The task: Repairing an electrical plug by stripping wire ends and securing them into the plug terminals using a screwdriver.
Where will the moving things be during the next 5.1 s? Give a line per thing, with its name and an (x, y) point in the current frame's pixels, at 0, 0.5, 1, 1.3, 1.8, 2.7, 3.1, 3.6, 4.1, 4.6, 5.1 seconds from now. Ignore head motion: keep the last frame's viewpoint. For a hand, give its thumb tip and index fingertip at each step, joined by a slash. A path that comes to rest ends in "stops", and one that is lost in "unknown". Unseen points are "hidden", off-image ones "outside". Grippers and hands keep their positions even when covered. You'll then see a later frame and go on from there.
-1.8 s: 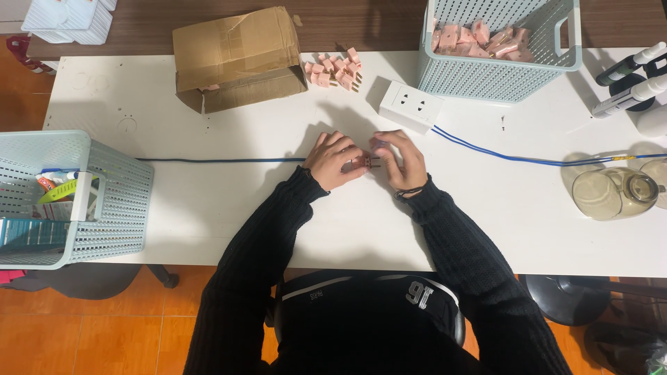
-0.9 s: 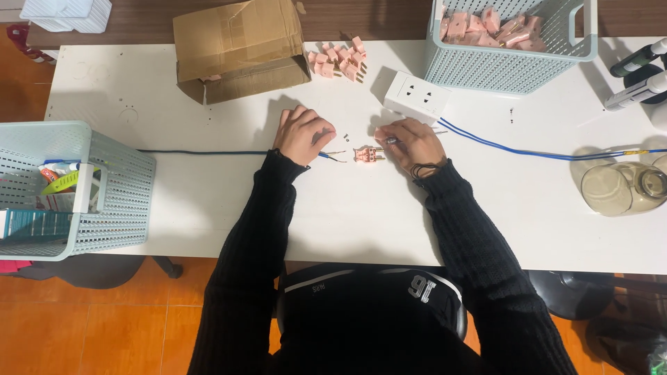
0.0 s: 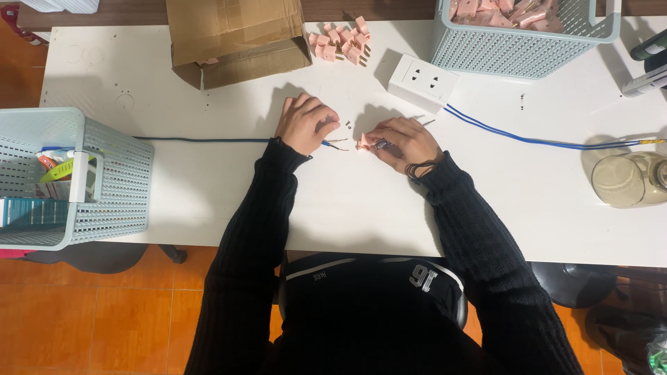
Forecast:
pink two-pin plug body: (364, 146) (364, 146) (369, 146) (368, 146) (369, 146) (368, 142) (372, 134) (328, 84) (350, 100) (363, 106) (366, 114)
pink plug cover: (365, 139) (362, 143) (368, 142) (367, 143) (367, 143) (367, 140) (371, 132) (329, 84) (352, 100) (363, 108) (366, 115)
clear-handled screwdriver: (391, 141) (386, 144) (395, 143) (392, 143) (391, 145) (393, 147) (400, 140) (377, 127) (387, 126) (391, 126) (400, 107)
left hand: (335, 126)/(334, 121) (349, 133)/(345, 128) (348, 131)/(341, 128) (354, 136)/(349, 133) (366, 141)/(365, 131) (365, 138)/(366, 121) (363, 134)/(373, 126) (329, 97)/(323, 83) (352, 112)/(347, 100) (358, 114)/(361, 107) (356, 120)/(361, 111)
right hand: (372, 148)/(369, 136) (368, 151)/(367, 139) (373, 154)/(379, 135) (370, 155)/(377, 137) (367, 153)/(372, 136) (369, 150)/(371, 132) (368, 141)/(374, 122) (357, 126)/(354, 119) (363, 114)/(365, 112) (365, 116)/(369, 114) (371, 112)/(389, 100)

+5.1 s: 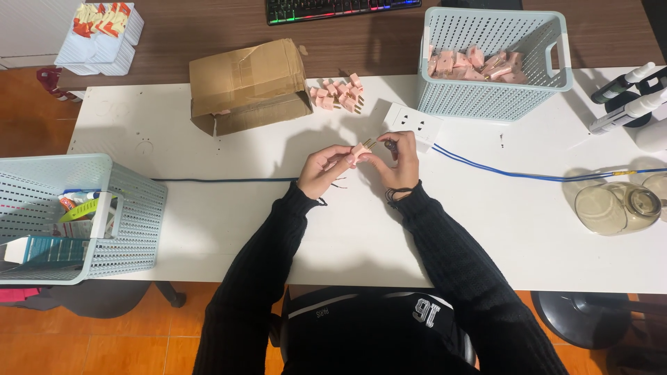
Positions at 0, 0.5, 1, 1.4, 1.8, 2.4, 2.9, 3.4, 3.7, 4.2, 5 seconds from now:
pink two-pin plug body: (360, 152) (323, 125) (330, 128) (333, 131) stops
pink plug cover: (361, 153) (323, 126) (330, 130) (334, 132) (335, 132) (341, 136) stops
clear-handled screwdriver: (391, 146) (390, 144) (372, 153) (370, 151) stops
left hand: (352, 158)/(357, 150) (319, 131)/(322, 126) (324, 134)/(328, 128) (327, 137)/(330, 130) (333, 140)/(330, 131) (341, 147)/(335, 138) stops
right hand: (365, 150)/(380, 140) (383, 143)/(392, 141) (366, 154)/(368, 146) (368, 152)/(369, 146) (370, 152)/(368, 148) (371, 151)/(375, 148) (370, 154)/(375, 151) (368, 152)/(373, 148) (364, 157)/(373, 145) (365, 157)/(373, 143) (369, 152)/(372, 149)

